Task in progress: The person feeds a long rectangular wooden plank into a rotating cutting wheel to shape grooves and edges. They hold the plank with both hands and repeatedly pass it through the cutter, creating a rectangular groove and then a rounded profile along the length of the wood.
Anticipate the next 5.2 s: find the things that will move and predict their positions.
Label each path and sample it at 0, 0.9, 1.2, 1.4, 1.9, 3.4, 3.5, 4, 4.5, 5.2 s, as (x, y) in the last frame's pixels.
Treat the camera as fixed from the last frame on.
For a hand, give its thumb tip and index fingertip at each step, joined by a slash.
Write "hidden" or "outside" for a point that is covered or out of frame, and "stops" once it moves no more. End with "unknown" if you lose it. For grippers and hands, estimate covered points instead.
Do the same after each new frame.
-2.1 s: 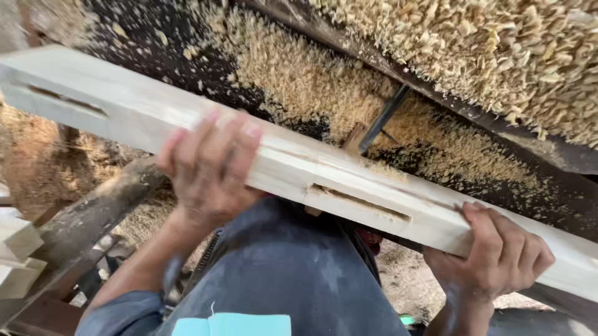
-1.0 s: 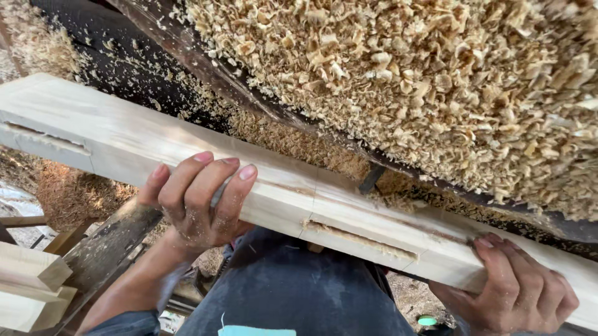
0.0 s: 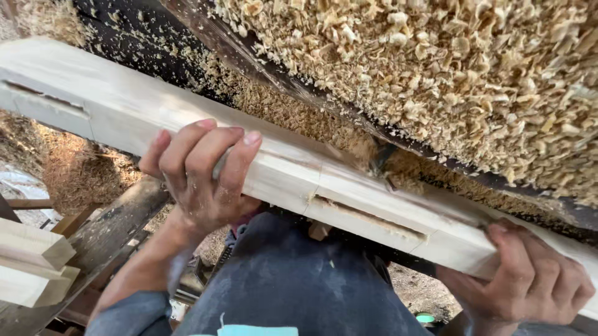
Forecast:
long pale wooden plank with slots: (341, 191) (344, 199) (342, 211) (343, 213) (348, 200) (356, 204) (358, 216) (353, 215) (359, 207) (349, 223)
left hand: (280, 185)/(254, 152) (285, 192)/(255, 156) (253, 168)/(255, 152) (263, 174)/(255, 158) (282, 180)/(264, 147) (279, 194)/(271, 159) (274, 187)/(270, 159) (265, 184)/(273, 167) (274, 177)/(278, 160) (268, 193)/(262, 177)
right hand: (435, 268)/(495, 237) (443, 260)/(501, 247) (440, 262)/(494, 239) (441, 267)/(492, 238) (462, 280)/(503, 250) (457, 274)/(514, 244) (444, 268)/(506, 243) (442, 276)/(499, 255) (463, 278)/(509, 246) (464, 254)/(509, 251)

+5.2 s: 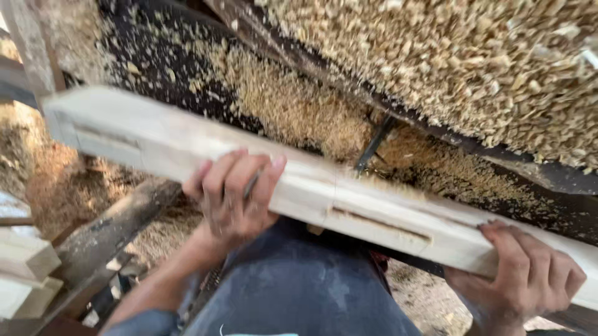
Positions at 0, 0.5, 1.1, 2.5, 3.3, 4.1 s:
long pale wooden plank with slots: (355, 202) (366, 194) (374, 188) (374, 196) (363, 191) (369, 180)
left hand: (284, 165)/(282, 147) (283, 157)/(292, 144) (286, 160)/(300, 139) (290, 157)/(301, 144) (299, 184)/(283, 158) (289, 160)/(299, 140)
right hand: (458, 237)/(498, 230) (457, 270)/(498, 232) (467, 262)/(513, 229) (465, 264)/(507, 234) (451, 241)/(499, 232) (448, 258)/(496, 231)

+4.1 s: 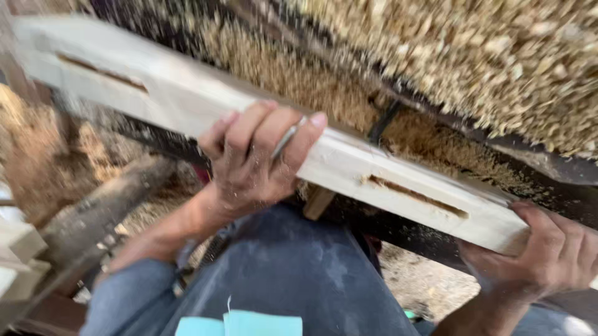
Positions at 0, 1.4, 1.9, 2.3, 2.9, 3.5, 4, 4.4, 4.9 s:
long pale wooden plank with slots: (383, 177) (356, 185) (346, 185) (345, 174) (322, 164) (386, 194) (390, 189) (393, 190) (372, 192)
left hand: (298, 158)/(309, 137) (275, 138)/(274, 111) (245, 143)/(247, 121) (263, 131)/(243, 94) (229, 129)/(199, 98) (289, 158)/(317, 135) (329, 142)/(335, 127) (317, 126)/(311, 115) (315, 138)/(303, 135)
right hand: (466, 257)/(517, 228) (437, 216)/(488, 201) (422, 224)/(472, 212) (422, 202)/(469, 192) (411, 219)/(460, 203) (475, 255)/(519, 236) (466, 232)/(517, 224) (455, 226)/(517, 219) (459, 245)/(503, 223)

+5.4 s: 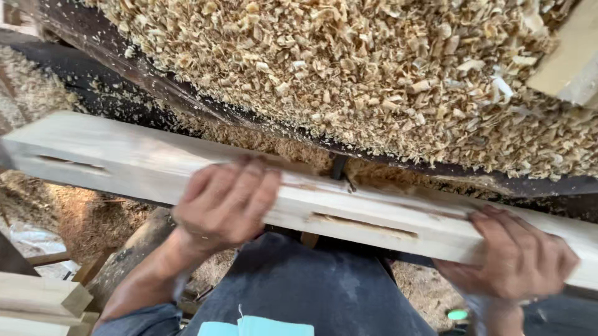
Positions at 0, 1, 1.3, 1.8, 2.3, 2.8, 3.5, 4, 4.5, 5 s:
long pale wooden plank with slots: (341, 207) (335, 260) (339, 274) (347, 248) (336, 275) (335, 213) (365, 253) (362, 255) (347, 235) (348, 234)
left hand: (266, 173)/(268, 161) (222, 257)/(178, 253) (245, 271)/(189, 248) (254, 245)/(202, 210) (250, 261)/(209, 226) (287, 241)/(248, 225) (309, 270)/(287, 241) (280, 261)/(235, 228) (274, 248)/(248, 206) (324, 255)/(295, 195)
right hand: (429, 238)/(479, 212) (462, 293)/(501, 238) (461, 280)/(497, 224) (452, 274)/(492, 214) outside/(472, 302) (502, 226)/(583, 203) (397, 269)/(445, 254) (491, 284)/(563, 291) (478, 273)/(524, 260) (424, 273)/(476, 243)

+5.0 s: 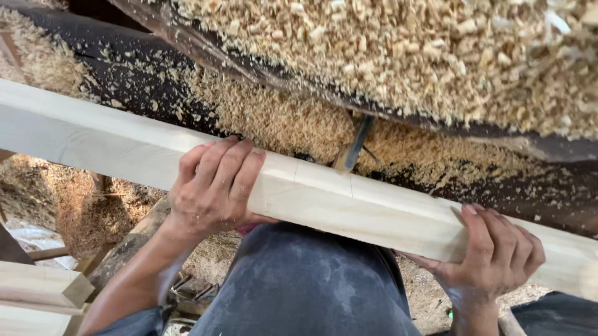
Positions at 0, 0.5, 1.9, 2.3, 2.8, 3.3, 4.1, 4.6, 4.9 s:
long pale wooden plank with slots: (318, 196) (312, 191) (310, 204) (310, 193) (314, 186) (310, 182) (311, 193) (314, 192) (310, 208)
left hand: (286, 214)/(257, 145) (280, 204)/(250, 145) (279, 227)/(243, 155) (288, 209)/(252, 142) (289, 201)/(252, 138) (287, 203)/(249, 140) (282, 210)/(253, 151) (286, 204)/(253, 146) (286, 230)/(249, 156)
right hand: (403, 245)/(462, 212) (405, 243)/(466, 211) (407, 251)/(468, 220) (408, 246)/(462, 213) (413, 239)/(471, 206) (424, 240)/(484, 207) (417, 248)/(472, 218) (425, 243)/(484, 209) (417, 259)/(481, 225)

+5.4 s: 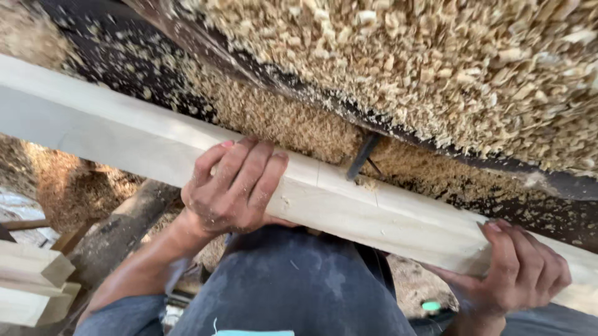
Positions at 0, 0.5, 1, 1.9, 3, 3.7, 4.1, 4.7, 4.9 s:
long pale wooden plank with slots: (329, 199) (335, 194) (330, 202) (335, 207) (337, 212) (342, 221) (337, 220) (345, 220) (347, 216)
left hand: (305, 216)/(281, 151) (309, 207)/(285, 147) (309, 228)/(279, 151) (310, 227)/(285, 158) (318, 239)/(291, 166) (322, 232)/(289, 166) (313, 258)/(288, 186) (318, 237)/(295, 173) (321, 234)/(298, 166)
right hand: (430, 255)/(489, 232) (435, 257)/(499, 227) (440, 264)/(504, 239) (438, 264)/(499, 237) (441, 271)/(501, 248) (458, 263)/(523, 231) (443, 285)/(501, 266) (451, 277)/(514, 261) (449, 276)/(512, 258)

